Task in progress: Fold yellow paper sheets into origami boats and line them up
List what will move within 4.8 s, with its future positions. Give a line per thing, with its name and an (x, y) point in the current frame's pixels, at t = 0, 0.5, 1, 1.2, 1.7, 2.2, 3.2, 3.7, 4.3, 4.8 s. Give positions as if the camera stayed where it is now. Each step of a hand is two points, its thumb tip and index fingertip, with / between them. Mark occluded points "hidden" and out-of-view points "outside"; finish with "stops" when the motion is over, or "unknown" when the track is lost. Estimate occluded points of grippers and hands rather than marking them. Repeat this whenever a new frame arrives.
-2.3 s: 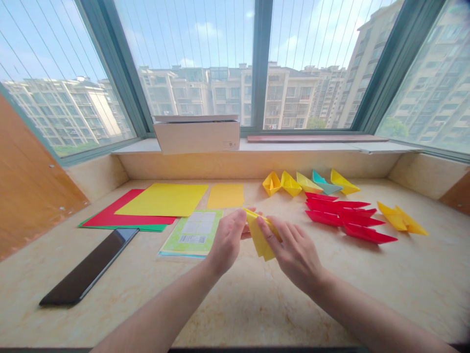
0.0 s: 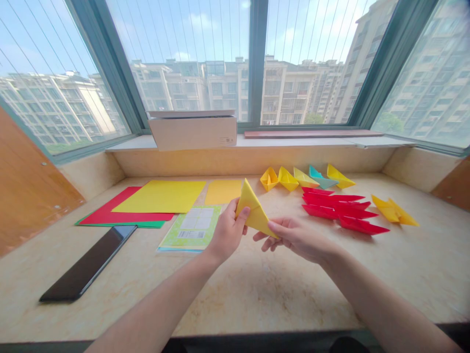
yellow origami paper boat: (254, 210) (253, 208) (248, 207) (250, 207) (274, 246) (275, 252) (264, 232) (268, 221) (265, 208) (265, 204)
left hand: (250, 206)/(250, 206) (248, 207)/(249, 209) (245, 204)/(245, 207) (246, 204)/(245, 208) (270, 232)/(268, 239) (276, 244)/(269, 250) (263, 218)/(261, 237) (266, 222)/(269, 234) (251, 210)/(261, 223) (256, 211)/(260, 211)
right hand: (268, 224)/(257, 235) (263, 228)/(258, 240) (262, 223)/(262, 242) (262, 226)/(267, 245) (271, 222)/(286, 252) (278, 212)/(287, 236) (272, 216)/(273, 240) (280, 213)/(275, 234) (280, 207)/(277, 229) (284, 201)/(272, 198)

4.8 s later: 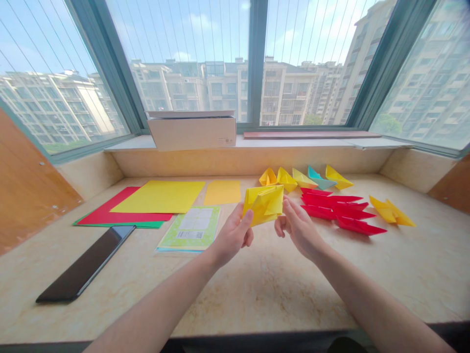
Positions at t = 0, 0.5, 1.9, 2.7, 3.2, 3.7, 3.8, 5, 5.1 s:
yellow origami paper boat: (264, 204) (272, 209) (263, 205) (265, 203) (265, 206) (261, 214) (264, 214) (258, 215) (258, 218)
left hand: (254, 211)/(258, 211) (262, 227)/(264, 204) (247, 205)/(256, 229) (255, 210)/(255, 220) (252, 210)/(255, 225) (262, 228)/(250, 196) (261, 227)/(254, 199) (260, 227)/(261, 203) (255, 224)/(259, 205)
right hand: (282, 201)/(271, 198) (277, 206)/(268, 208) (281, 201)/(273, 202) (280, 201)/(274, 201) (268, 221)/(268, 200) (266, 229)/(261, 207) (267, 229)/(260, 210) (281, 229)/(271, 217) (277, 229)/(271, 210)

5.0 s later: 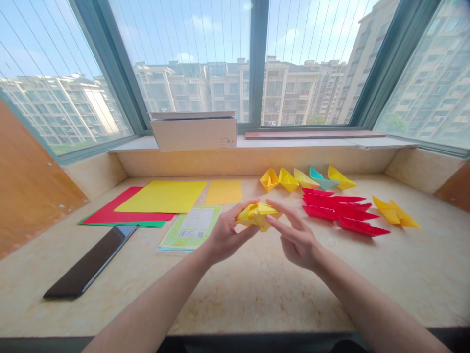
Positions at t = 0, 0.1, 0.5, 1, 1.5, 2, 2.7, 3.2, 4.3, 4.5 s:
yellow origami paper boat: (258, 215) (258, 219) (260, 224) (262, 241) (260, 247) (262, 240) (261, 240) (262, 234) (265, 231) (265, 228)
left hand: (259, 228)/(261, 204) (254, 224)/(259, 205) (264, 231)/(258, 229) (260, 221)/(264, 238) (260, 221)/(254, 239) (262, 223)/(262, 232) (260, 220)/(260, 225) (255, 215)/(258, 217) (252, 212)/(249, 217) (249, 211)/(247, 213)
right hand: (281, 229)/(270, 218) (277, 229)/(271, 210) (266, 222)/(265, 229) (268, 230)/(260, 245) (260, 234)/(274, 246) (261, 223)/(264, 236) (259, 223)/(263, 236) (264, 217)/(269, 231) (275, 206)/(275, 223) (282, 202)/(273, 212)

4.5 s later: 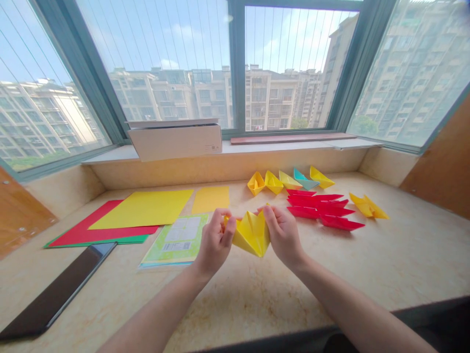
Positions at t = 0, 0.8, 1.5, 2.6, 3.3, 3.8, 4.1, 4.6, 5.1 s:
yellow origami paper boat: (250, 233) (255, 227) (254, 224) (252, 216) (254, 215) (242, 208) (239, 208) (241, 216) (240, 215)
left hand: (234, 218)/(233, 220) (254, 243)/(237, 227) (250, 246)/(232, 230) (242, 231)/(216, 222) (250, 233)/(248, 215) (239, 227)/(238, 211) (240, 224)/(241, 211) (244, 232)/(242, 219) (244, 231)/(241, 221)
right hand: (265, 207)/(258, 217) (277, 202)/(266, 212) (271, 218)/(260, 206) (261, 227)/(271, 203) (265, 216)/(278, 201) (256, 222)/(287, 186) (255, 224)/(254, 213) (251, 233)/(249, 235) (246, 229)/(251, 228)

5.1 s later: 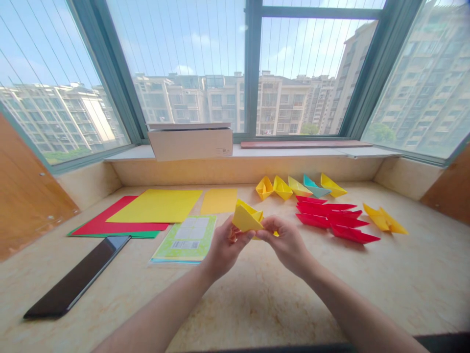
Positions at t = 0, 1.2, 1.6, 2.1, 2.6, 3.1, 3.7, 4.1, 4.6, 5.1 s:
yellow origami paper boat: (249, 218) (246, 236) (239, 233) (241, 236) (273, 213) (258, 230) (261, 241) (262, 243) (254, 227) (262, 228)
left hand: (253, 234)/(251, 223) (254, 229)/(262, 227) (233, 215)/(246, 212) (220, 205)/(231, 205) (250, 228)/(251, 219) (258, 231)/(257, 235) (266, 244)/(262, 253) (267, 245)/(268, 254) (247, 223)/(264, 226) (258, 231)/(257, 222)
right hand: (255, 233)/(260, 232) (251, 234)/(249, 248) (247, 240)/(249, 256) (250, 243)/(254, 259) (290, 201)/(289, 192) (264, 221)/(258, 232) (273, 217)/(258, 227) (273, 217)/(275, 243) (259, 225)/(253, 216) (260, 224)/(257, 230)

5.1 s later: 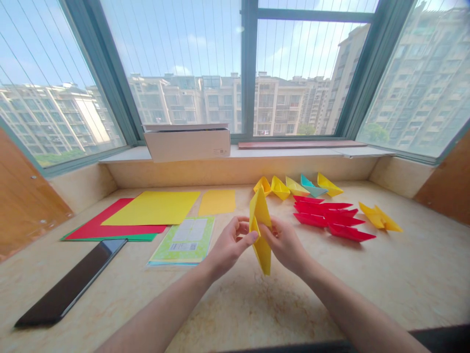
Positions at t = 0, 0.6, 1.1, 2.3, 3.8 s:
yellow origami paper boat: (261, 228) (256, 225) (256, 235) (251, 242) (247, 236)
left hand: (257, 231)/(255, 223) (251, 226)/(258, 223) (250, 231)/(263, 225) (247, 236)/(253, 238) (244, 223)/(241, 217)
right hand: (259, 224)/(256, 230) (256, 230)/(261, 205) (268, 222)/(255, 214) (259, 236)/(260, 248) (257, 237)/(255, 242)

